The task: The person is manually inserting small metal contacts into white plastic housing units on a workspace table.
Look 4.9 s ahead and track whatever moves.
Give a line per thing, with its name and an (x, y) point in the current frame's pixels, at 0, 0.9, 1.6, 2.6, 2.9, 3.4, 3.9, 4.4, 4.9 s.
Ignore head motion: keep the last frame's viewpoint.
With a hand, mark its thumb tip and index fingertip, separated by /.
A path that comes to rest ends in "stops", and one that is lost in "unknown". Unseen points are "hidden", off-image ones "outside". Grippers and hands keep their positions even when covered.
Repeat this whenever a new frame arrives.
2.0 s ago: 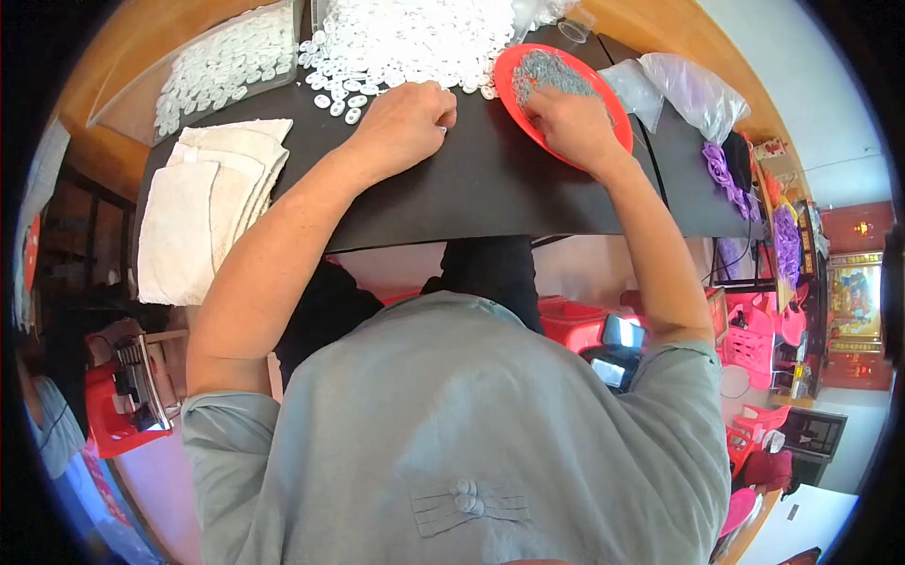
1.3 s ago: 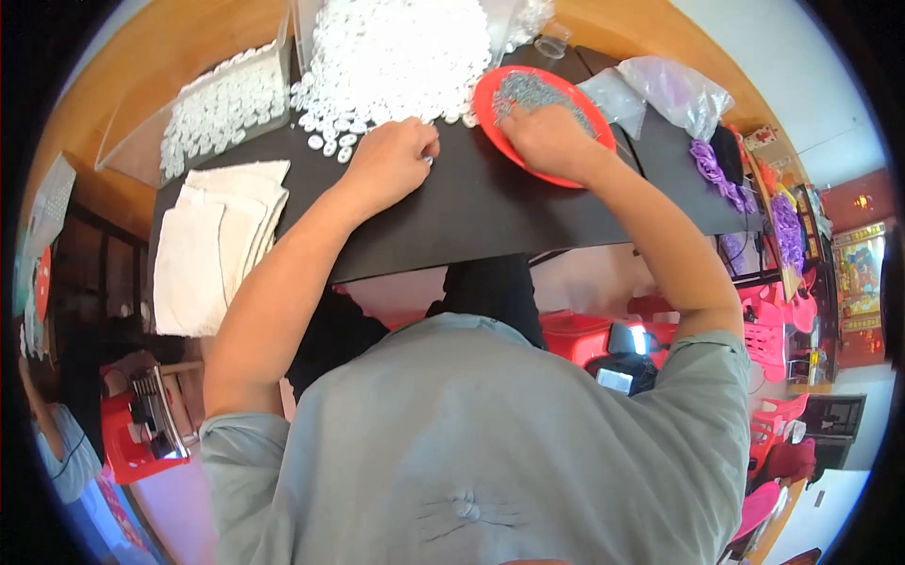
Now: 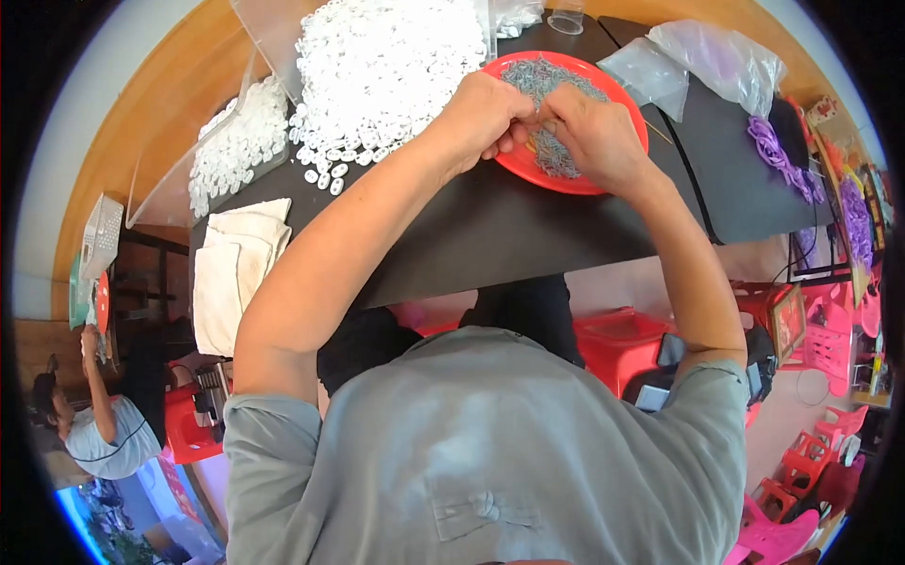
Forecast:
small metal wire contact: (539, 112) (548, 112) (548, 117) (565, 108) (562, 112) (559, 117) (566, 107) (537, 113) (521, 107)
left hand: (531, 114)/(534, 128) (542, 110)/(539, 117) (542, 115)/(539, 128) (535, 110)/(536, 123) (506, 116)/(499, 118) (428, 186)/(415, 179) (428, 182)/(419, 175) (528, 113)/(518, 118) (511, 108)/(509, 120)
right hand: (554, 123)/(554, 116) (558, 112)/(562, 109) (557, 116)/(555, 112) (569, 108)/(570, 101) (577, 122)/(570, 111) (566, 115)/(568, 112) (568, 105)/(565, 104) (546, 117)/(549, 114) (550, 110)/(542, 98)

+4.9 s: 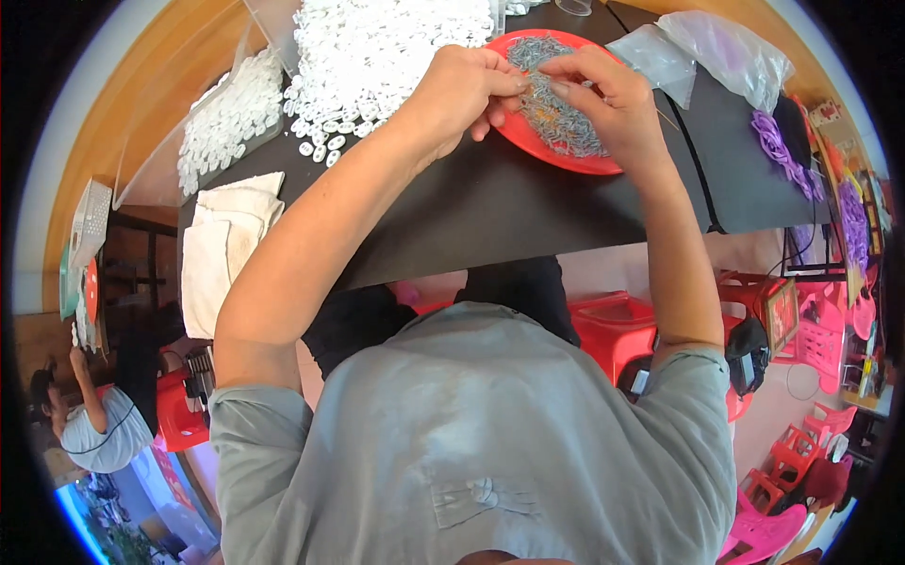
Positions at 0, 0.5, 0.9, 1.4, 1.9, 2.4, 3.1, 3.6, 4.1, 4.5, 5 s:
small metal wire contact: (534, 81) (479, 82) (479, 79) (474, 84) (468, 87) (467, 92) (470, 98) (470, 103) (474, 100) (533, 54) (499, 73)
left hand: (524, 81)/(521, 93) (458, 73)/(463, 94) (464, 78)/(472, 93) (461, 84)/(465, 99) (455, 87)/(460, 103) (454, 88)/(465, 104) (467, 97)/(469, 107) (466, 103)/(464, 113) (457, 104)/(459, 119) (495, 91)/(491, 100) (485, 63)/(486, 82)
right hand: (564, 85)/(557, 73) (494, 85)/(486, 79) (493, 84)/(486, 79) (486, 85)/(482, 83) (481, 89)/(475, 79) (479, 96)/(477, 89) (482, 104)/(470, 95) (483, 106)/(475, 97) (494, 96)/(491, 90) (539, 58)/(541, 52) (512, 74)/(509, 68)

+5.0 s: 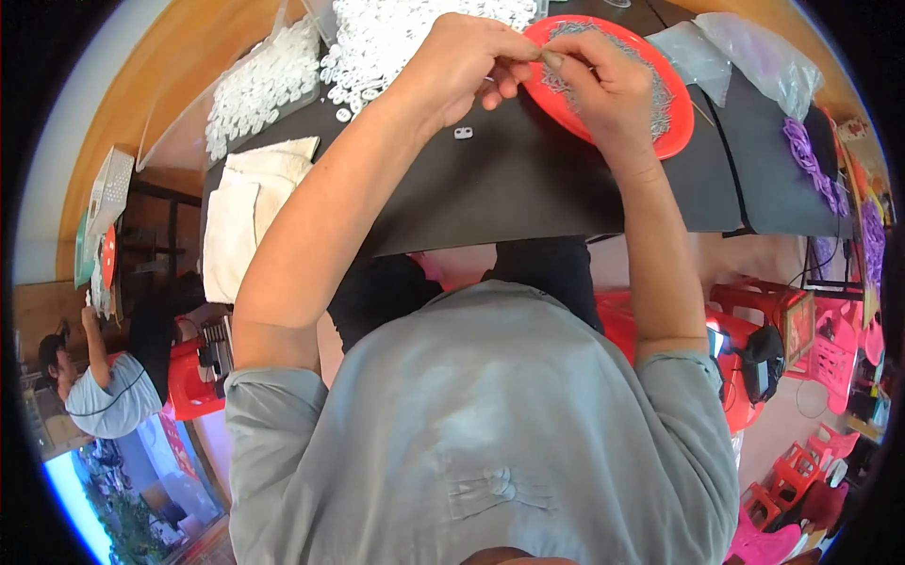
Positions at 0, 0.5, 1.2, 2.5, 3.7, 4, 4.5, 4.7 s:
white oval plastic housing: (462, 133) (462, 133) hidden (424, 50) (421, 47) (420, 56) (432, 50) (430, 49)
small metal wire contact: (542, 54) (474, 58) (445, 32) (438, 46) (433, 45) (431, 50) (442, 47) (438, 46)
left hand: (528, 43)/(528, 61) (465, 55)/(467, 73) (457, 95)/(452, 101) (422, 48)/(432, 48) (419, 47)/(424, 39) (422, 52)/(418, 32) (432, 47)/(435, 55) (432, 47)/(434, 57)
right hand: (555, 56)/(551, 50) (490, 56)/(488, 49) (449, 34)/(448, 33) (445, 45)/(444, 49) (442, 42)/(441, 44) (438, 43)/(436, 50) (449, 42)/(451, 47) (444, 41)/(446, 47)

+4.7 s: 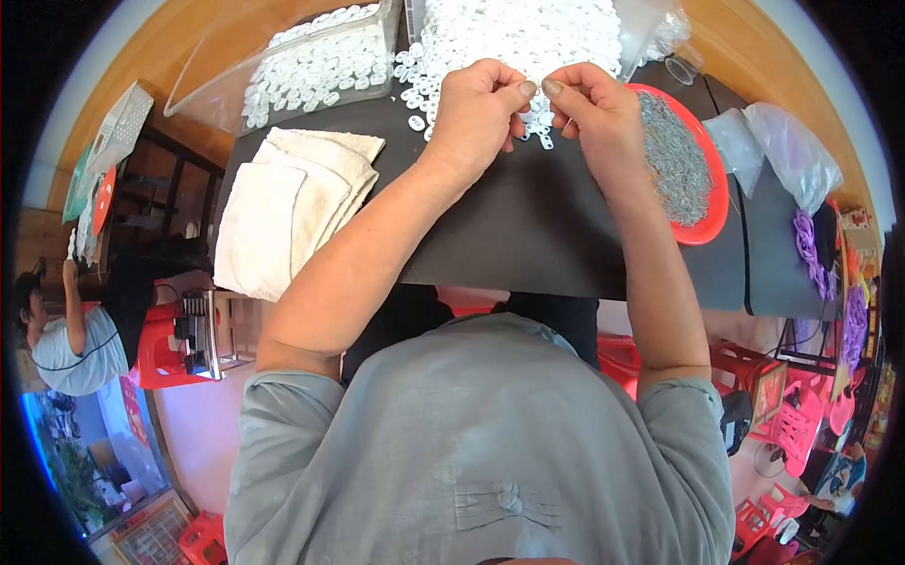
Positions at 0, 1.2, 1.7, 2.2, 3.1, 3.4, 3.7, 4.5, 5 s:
white oval plastic housing: (534, 88) hidden hidden hidden hidden (545, 105) (548, 108) (567, 119) (561, 131)
white oval plastic housing: hidden hidden hidden hidden (586, 95) (571, 101) (567, 104) (572, 107) (564, 117)
left hand: (533, 85)/(531, 95) (613, 223)/(606, 210) (603, 224)/(613, 209) (603, 218)/(616, 203) (546, 100)/(545, 112) (541, 102)/(539, 110) (540, 105)/(542, 111) (568, 125)/(566, 104) (575, 146)/(570, 113)
right hand: (548, 84)/(545, 90) (479, 78)/(474, 76) (443, 108)/(422, 110) (442, 105)/(429, 102) (590, 90)/(587, 93) (579, 101)/(578, 107) (576, 102)/(575, 109) (583, 104)/(577, 118) (579, 113)/(574, 132)

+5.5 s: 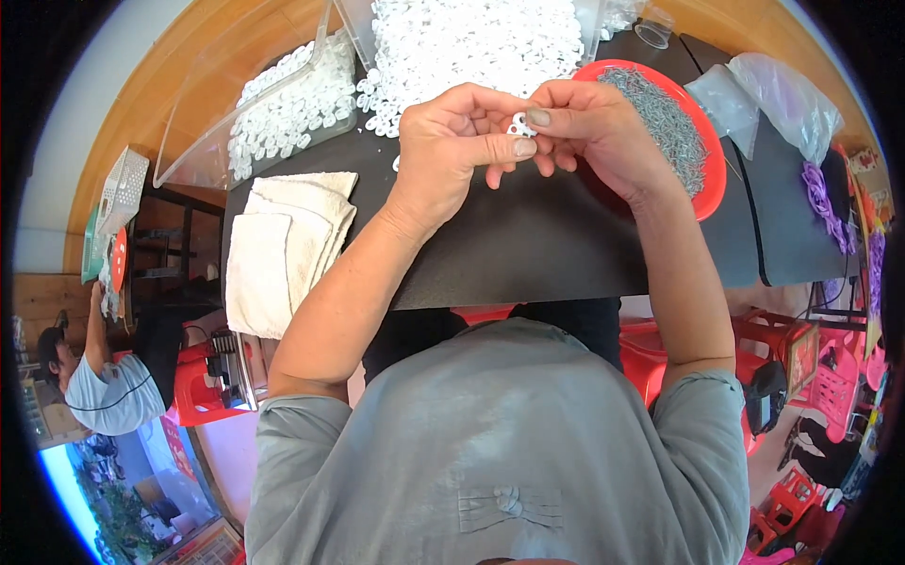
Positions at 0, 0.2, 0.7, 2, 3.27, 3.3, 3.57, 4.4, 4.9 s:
white oval plastic housing: (516, 131) (510, 130) (503, 131) (512, 125) (504, 108) stops
white oval plastic housing: (522, 120) (516, 119) (503, 123) (514, 113) (534, 100) (536, 97) (526, 100) hidden hidden
left hand: (529, 145)/(526, 112) (522, 140)/(518, 110) (516, 141)/(509, 117) (522, 139)/(516, 107) (503, 109)/(505, 120) (502, 108)/(504, 119) (504, 110)/(507, 118) (507, 112)/(509, 121) (501, 106)/(505, 119)
right hand: (532, 112)/(534, 131) (528, 112)/(527, 128) (515, 118)/(517, 134) (530, 102)/(524, 125) (537, 95)/(529, 106) (539, 93)/(531, 104) (532, 98)/(527, 99) (526, 109)/(525, 104) (521, 109)/(515, 106)

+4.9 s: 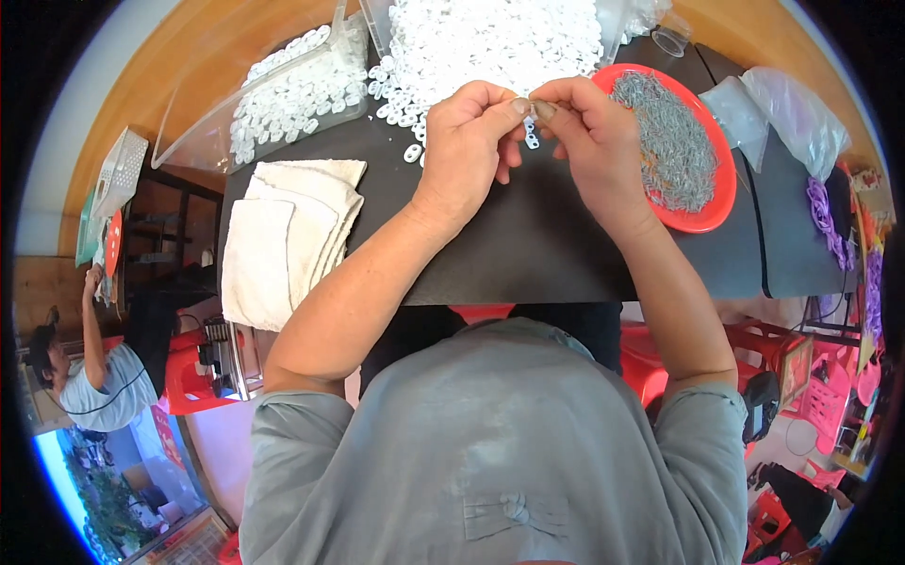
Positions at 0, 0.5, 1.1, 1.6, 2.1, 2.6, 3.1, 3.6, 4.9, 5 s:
white oval plastic housing: (526, 102) (529, 101) (529, 101) (526, 100) (538, 101) (543, 122) (537, 125) (539, 125) (525, 122) (535, 102)
white oval plastic housing: hidden (537, 105) (545, 96) (536, 99) (550, 90) (544, 108) (538, 108) (539, 111) (527, 116) (537, 96)
left hand: (522, 102)/(524, 115) (519, 95)/(530, 111) (519, 98)/(524, 109) (526, 101)/(526, 114) (540, 110)/(536, 103) (549, 135)/(545, 96) (547, 135)/(543, 100) (548, 139)/(539, 104) (548, 135)/(528, 116) (545, 117)/(532, 103)
right hand: (541, 106)/(535, 103) (548, 102)/(541, 96) (562, 97)/(549, 79) (550, 103)/(535, 88) (562, 90)/(548, 95) (561, 104)/(554, 120) (550, 106)/(544, 122) (557, 103)/(551, 126) (545, 111)/(539, 136) (552, 93)/(544, 111)

